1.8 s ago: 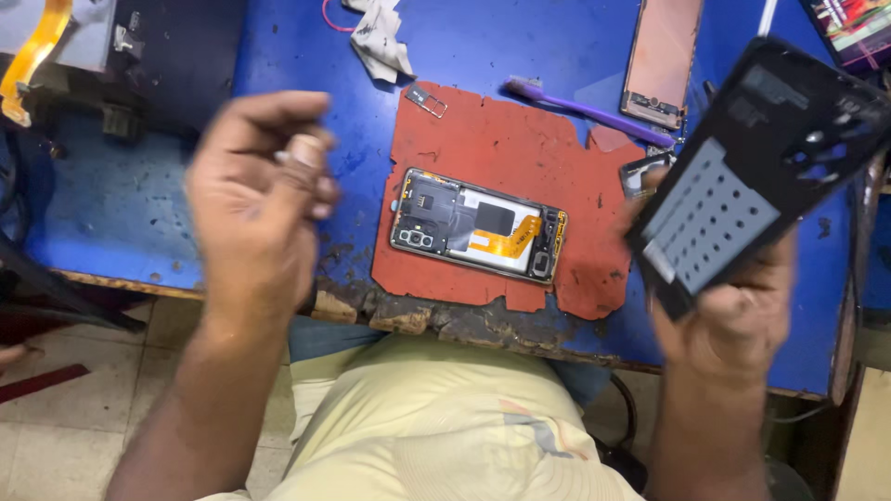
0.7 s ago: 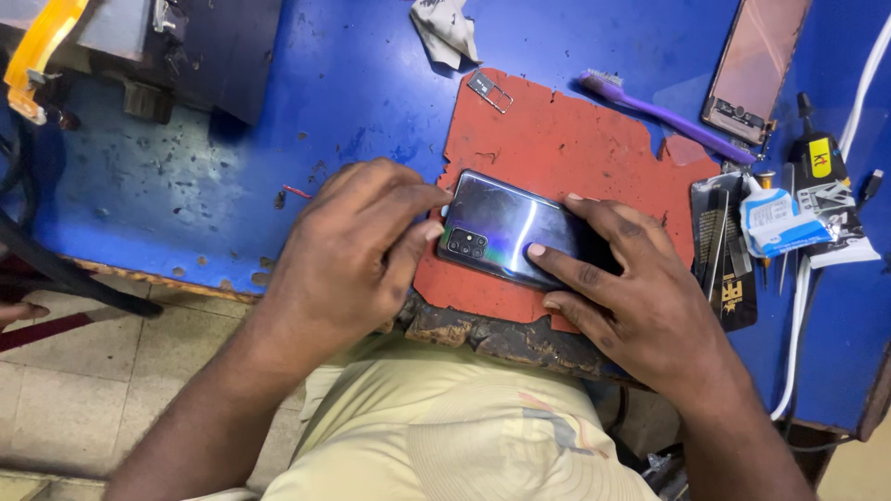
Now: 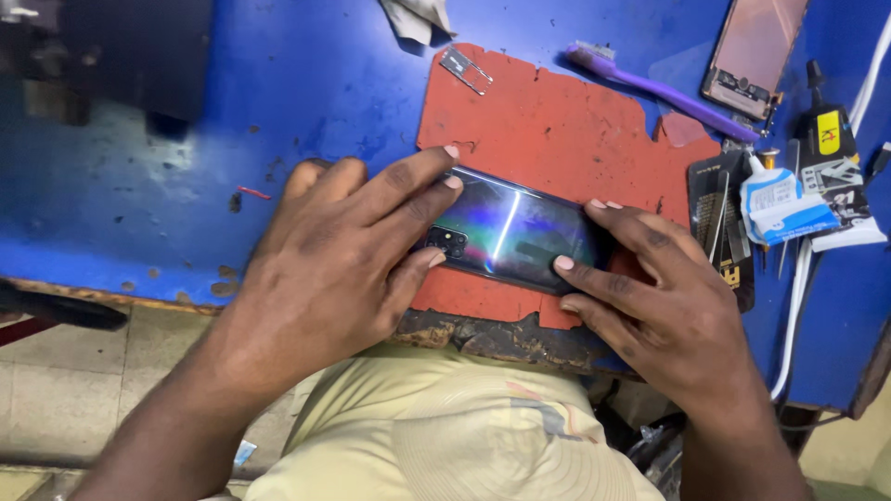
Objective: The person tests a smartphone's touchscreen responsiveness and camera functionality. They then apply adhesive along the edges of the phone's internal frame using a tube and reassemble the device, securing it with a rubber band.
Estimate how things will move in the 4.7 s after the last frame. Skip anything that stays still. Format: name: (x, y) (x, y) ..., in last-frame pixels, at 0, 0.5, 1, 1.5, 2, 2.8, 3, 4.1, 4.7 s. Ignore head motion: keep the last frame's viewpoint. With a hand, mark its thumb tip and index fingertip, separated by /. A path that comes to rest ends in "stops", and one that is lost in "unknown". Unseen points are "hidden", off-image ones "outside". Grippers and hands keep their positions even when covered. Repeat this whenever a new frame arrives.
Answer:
smartphone: (518, 231) (543, 239) (541, 239) (546, 246) (550, 248) (555, 251) (542, 248) (553, 247) (551, 246)
iridescent phone back cover: (518, 231) (555, 236) (554, 239) (561, 246) (565, 249) (563, 250) (548, 247) (559, 248) (556, 247)
blue and white glue tube: (782, 205) (782, 205) (782, 205) (782, 205) (782, 205) (782, 205) (782, 205) (782, 205) (846, 251)
left hand: (437, 262)/(450, 192) (479, 282)/(485, 208) (506, 288)/(515, 216) (506, 296)/(517, 220) (507, 298)/(520, 220) (519, 308)/(540, 239) (489, 299)/(497, 228) (389, 260)/(402, 256) (534, 261)/(539, 243)
right hand: (566, 308)/(564, 260) (554, 307)/(549, 266) (544, 311)/(538, 254) (606, 319)/(621, 271) (604, 319)/(625, 307) (552, 315)/(579, 295) (557, 314)/(583, 291) (564, 329)/(587, 296) (815, 240)/(852, 215)

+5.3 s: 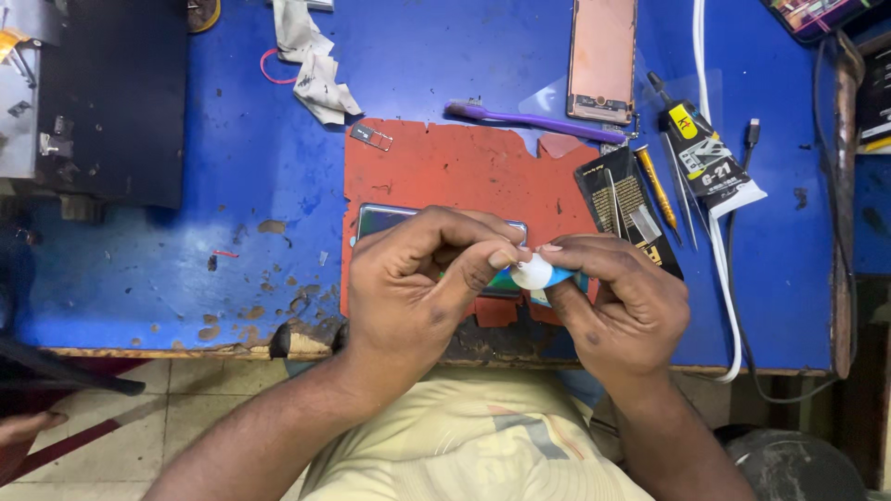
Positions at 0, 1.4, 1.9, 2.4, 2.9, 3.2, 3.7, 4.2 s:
smartphone: (440, 248) (440, 248) (440, 248) (440, 244) (434, 297) (431, 305) (437, 320) (160, 416)
iridescent phone back cover: (440, 248) (440, 248) (440, 248) (440, 243) (434, 296) (430, 303) (435, 319) hidden
blue and white glue tube: (551, 276) (548, 295) (663, 212) (668, 224) stops
white glue cap with pin: (511, 262) (509, 280) (608, 176) (631, 179) stops
left hand: (503, 249)/(503, 243) (500, 267)/(500, 254) (414, 229)/(404, 185) (390, 245)/(383, 184) (396, 357)/(406, 262) (413, 349)/(396, 275) (383, 345)/(401, 306) (296, 431)/(272, 390)
right hand: (548, 272)/(555, 250) (550, 295)/(553, 264) (648, 208)/(653, 180) (494, 279)/(493, 234) (465, 353)/(470, 286) (479, 345)/(463, 287) (498, 339)/(470, 302) (364, 154)/(368, 131)

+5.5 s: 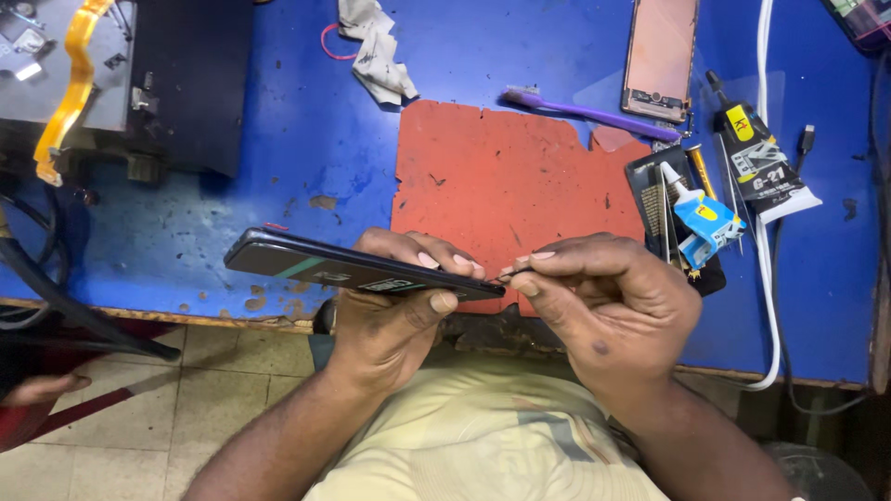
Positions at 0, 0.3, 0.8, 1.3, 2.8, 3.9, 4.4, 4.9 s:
smartphone: (362, 267) (373, 269) (403, 249) (539, 185) (574, 56) (555, 80) (553, 68) (551, 74)
left hand: (452, 301)/(422, 266) (460, 300)/(433, 267) (484, 292)/(470, 262) (480, 197)/(471, 160) outside/(590, 14) outside/(582, 43) outside/(575, 31) outside/(577, 35)
right hand: (530, 279)/(550, 261) (504, 290)/(524, 278) (522, 312)/(522, 278) (603, 191)/(610, 147) (616, 141)/(614, 93) (602, 138)/(620, 59) (589, 144)/(604, 83) (674, 61)/(699, 7)

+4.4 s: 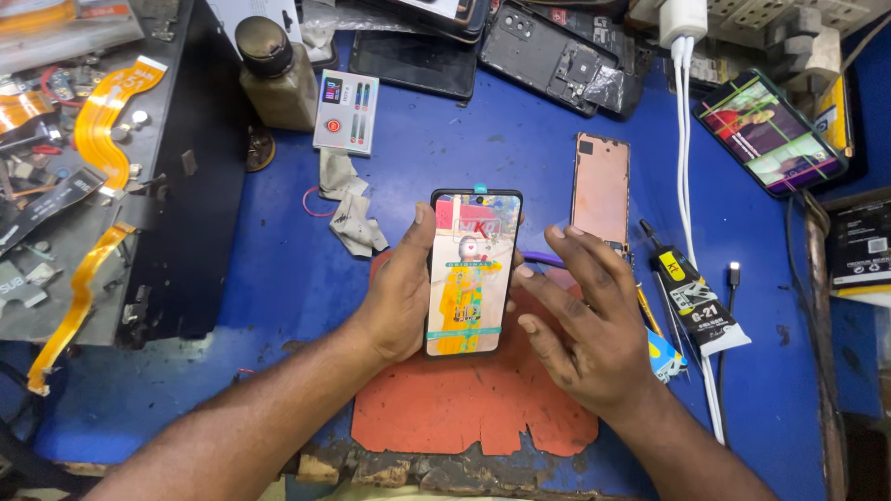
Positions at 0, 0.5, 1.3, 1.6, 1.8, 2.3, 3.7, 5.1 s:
smartphone: (472, 273) (471, 276) (481, 284) (467, 271) (465, 269) (479, 285) (467, 275) (443, 252)
left hand: (416, 206)/(502, 227) (418, 207)/(505, 229) (429, 222)/(508, 240) (407, 205)/(499, 221) (404, 204)/(497, 222) (423, 221)/(508, 240) (413, 211)/(497, 228) (369, 200)/(466, 195)
right hand: (521, 315)/(523, 273) (571, 260)/(578, 228) (498, 335)/(501, 278) (506, 334)/(510, 288) (505, 331)/(506, 287) (512, 318)/(525, 266) (510, 314)/(513, 260) (481, 325)/(481, 272)

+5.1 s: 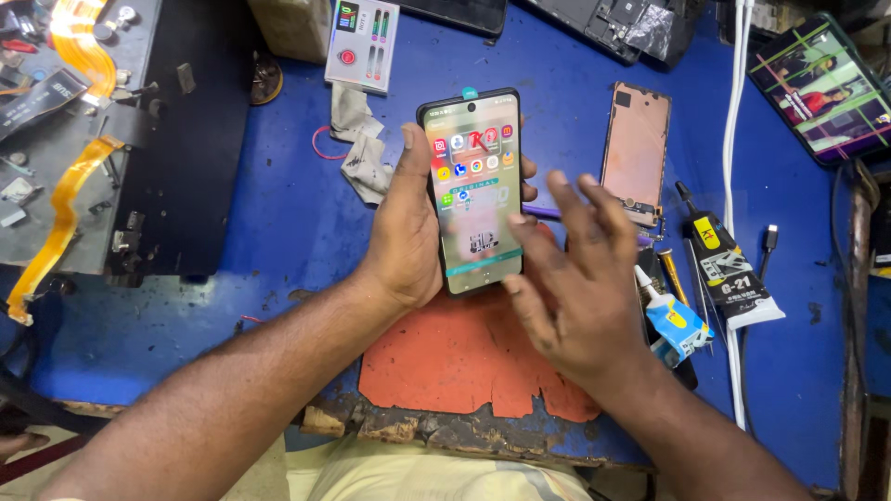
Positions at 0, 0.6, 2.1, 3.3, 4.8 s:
left hand: (399, 124)/(505, 130) (404, 124)/(508, 130) (377, 113)/(493, 115) (395, 120)/(504, 139) (404, 121)/(510, 152)
right hand: (507, 275)/(514, 217) (502, 285)/(492, 242) (543, 294)/(505, 266) (524, 312)/(490, 289) (500, 313)/(459, 291)

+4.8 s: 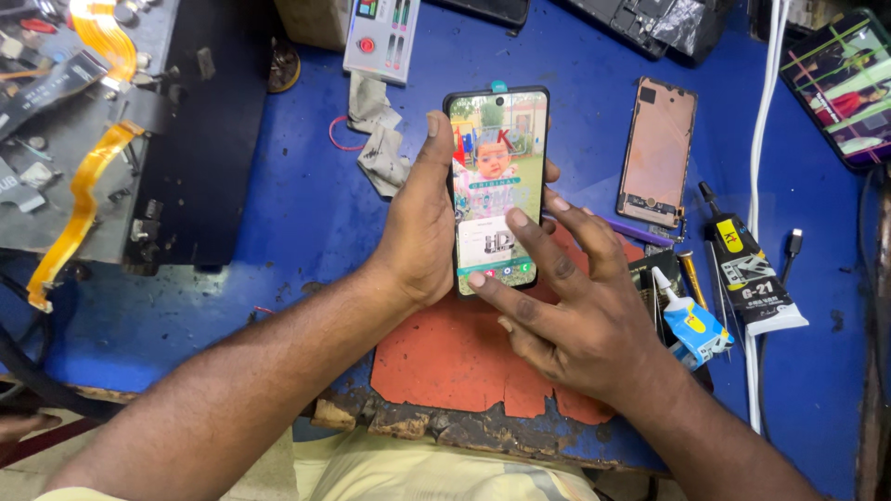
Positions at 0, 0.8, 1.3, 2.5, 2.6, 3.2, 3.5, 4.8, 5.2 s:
smartphone: (497, 189) (490, 175) (489, 175) (469, 159) (480, 168) (531, 240) (536, 254) (500, 184) (481, 157)
left hand: (426, 114)/(532, 149) (411, 105)/(521, 122) (408, 102)/(519, 115) (379, 90)/(505, 92) (392, 93)/(516, 104) (476, 167)/(566, 189) (489, 182)/(572, 209) (410, 103)/(537, 121) (385, 84)/(520, 95)
right hand: (515, 311)/(476, 287) (514, 306)/(477, 282) (505, 300)/(481, 266) (563, 275)/(531, 250) (565, 268)/(536, 243) (604, 233)/(585, 199) (610, 227)/(598, 189) (509, 321)/(472, 296) (565, 284)/(535, 255)

